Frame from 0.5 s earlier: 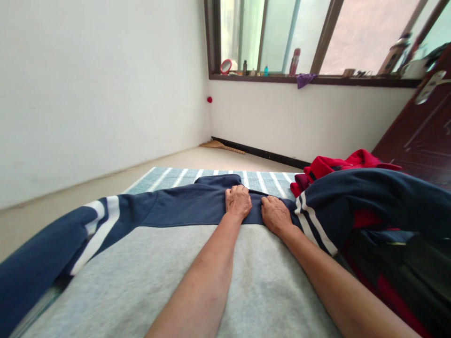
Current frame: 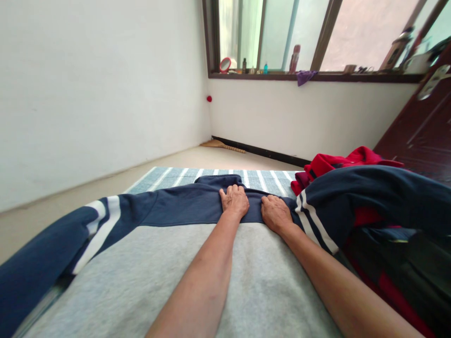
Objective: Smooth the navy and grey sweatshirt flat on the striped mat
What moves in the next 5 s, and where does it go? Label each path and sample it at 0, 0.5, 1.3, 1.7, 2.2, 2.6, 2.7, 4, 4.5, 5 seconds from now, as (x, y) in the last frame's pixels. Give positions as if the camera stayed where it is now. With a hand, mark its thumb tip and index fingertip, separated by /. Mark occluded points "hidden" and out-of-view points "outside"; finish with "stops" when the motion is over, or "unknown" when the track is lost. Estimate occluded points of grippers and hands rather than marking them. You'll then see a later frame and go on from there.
left hand: (244, 195)/(243, 193) (243, 195)/(243, 192) (233, 192)/(235, 192) (220, 187)/(223, 178) (223, 189)/(227, 191) (223, 196)/(225, 198) (224, 196)/(225, 199) (231, 197)/(228, 194) (229, 200)/(229, 202) (229, 192)/(226, 196)
right hand: (263, 204)/(263, 206) (258, 199)/(258, 201) (248, 196)/(243, 194) (248, 196)/(244, 194) (247, 196)/(244, 195) (245, 196)/(244, 194) (242, 194)/(245, 194) (244, 187)/(242, 189) (241, 184)/(242, 186) (244, 185)/(243, 183)

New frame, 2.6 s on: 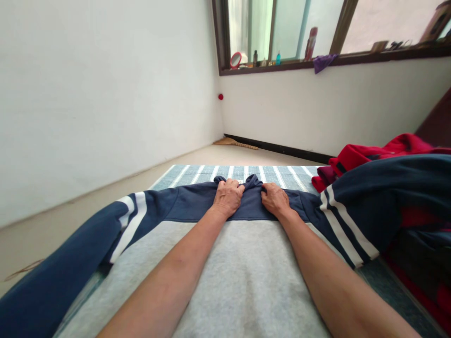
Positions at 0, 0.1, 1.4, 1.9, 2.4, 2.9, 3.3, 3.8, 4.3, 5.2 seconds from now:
left hand: (240, 191)/(242, 193) (241, 191)/(242, 194) (248, 192)/(244, 189) (246, 194)/(247, 197) (247, 187)/(243, 190) (254, 201)/(252, 202) (257, 202)/(253, 202) (257, 208)/(258, 210) (256, 210)/(258, 211) (227, 180)/(228, 180)
right hand: (263, 192)/(261, 189) (260, 189)/(262, 189) (261, 182)/(260, 184) (258, 178)/(259, 181) (261, 180)/(260, 177) (257, 178)/(261, 179) (262, 182)/(261, 177) (266, 183)/(263, 177) (257, 193)/(257, 193) (234, 184)/(237, 193)

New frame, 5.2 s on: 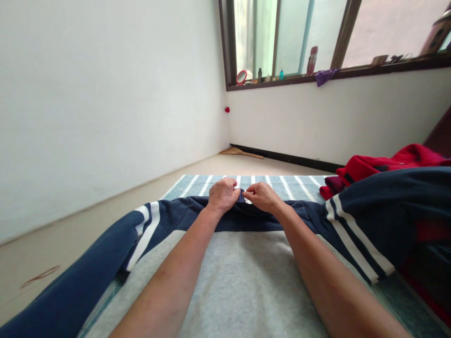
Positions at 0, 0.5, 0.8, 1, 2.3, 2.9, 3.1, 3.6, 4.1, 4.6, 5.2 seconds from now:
left hand: (237, 190)/(237, 189) (225, 194)/(224, 197) unknown
right hand: (244, 194)/(247, 202) (242, 205)/(242, 206) (244, 199)/(241, 203) (241, 204)/(238, 208) (246, 194)/(240, 189) (243, 204)/(236, 195) (245, 202)/(239, 195) (242, 202)/(241, 200) (242, 198)/(242, 201) (246, 198)/(249, 199) (269, 201)/(266, 198)

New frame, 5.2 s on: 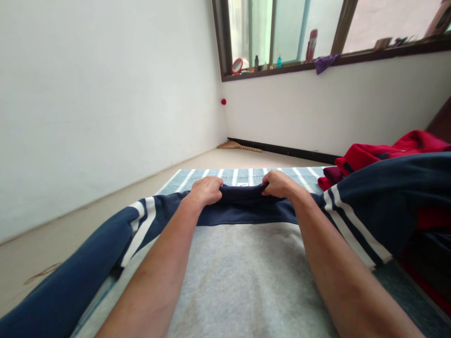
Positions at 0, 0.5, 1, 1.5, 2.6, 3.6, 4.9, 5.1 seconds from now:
left hand: (215, 195)/(222, 193) (217, 182)/(222, 176) (225, 184)/(219, 173) (223, 180)/(216, 171) (223, 189)/(224, 190) (197, 195)/(201, 190) (189, 194)/(187, 191) (188, 194)/(185, 192)
right hand: (266, 194)/(263, 191) (264, 180)/(260, 177) (264, 183)/(269, 173) (268, 182)/(267, 177) (268, 185)/(269, 178) (249, 194)/(248, 192) stops

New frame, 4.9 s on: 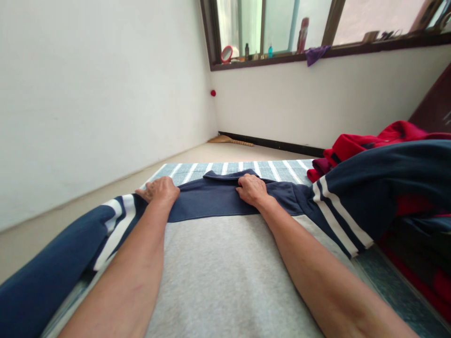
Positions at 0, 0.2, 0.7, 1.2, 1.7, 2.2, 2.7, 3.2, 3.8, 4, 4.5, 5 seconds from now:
left hand: (174, 190)/(172, 187) (173, 190)/(170, 188) (171, 186)/(168, 192) (242, 196)/(244, 196) (257, 188)/(264, 186) (262, 188)/(269, 183) (269, 190)/(268, 182) (273, 192)/(269, 184) (273, 193)/(272, 185) (273, 193)/(273, 186) (273, 192)/(270, 184) (272, 191)/(269, 184)
right hand: (237, 188)/(239, 188) (237, 188)/(239, 188) (237, 188)/(238, 188) (245, 182)/(240, 183) (265, 171)/(260, 171) (271, 174)/(272, 174) (286, 189)/(294, 186) (290, 187)/(293, 183) (276, 201)/(280, 197) (277, 196)/(277, 193) (274, 203)/(283, 190) (281, 233)/(288, 210)

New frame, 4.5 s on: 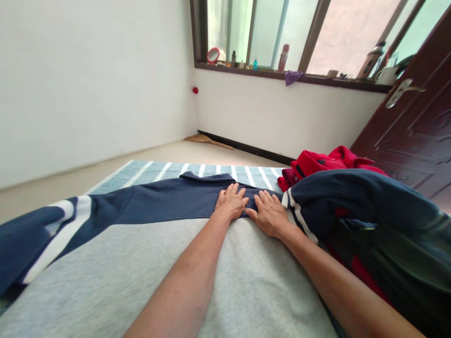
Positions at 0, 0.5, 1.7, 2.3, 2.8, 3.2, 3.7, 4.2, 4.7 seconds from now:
navy and grey sweatshirt: (187, 259) (193, 257) outside outside outside outside outside outside outside
left hand: (246, 198)/(244, 191) (246, 197)/(243, 190) outside/(256, 318) outside/(258, 334) outside/(262, 337) outside/(253, 335) outside/(246, 336) outside/(165, 326) outside
right hand: (246, 208)/(255, 197) (250, 236)/(257, 215) outside/(276, 290) outside/(292, 305) (316, 331)/(312, 320) (323, 331)/(325, 334) outside/(316, 327) outside/(319, 335) (318, 331)/outside

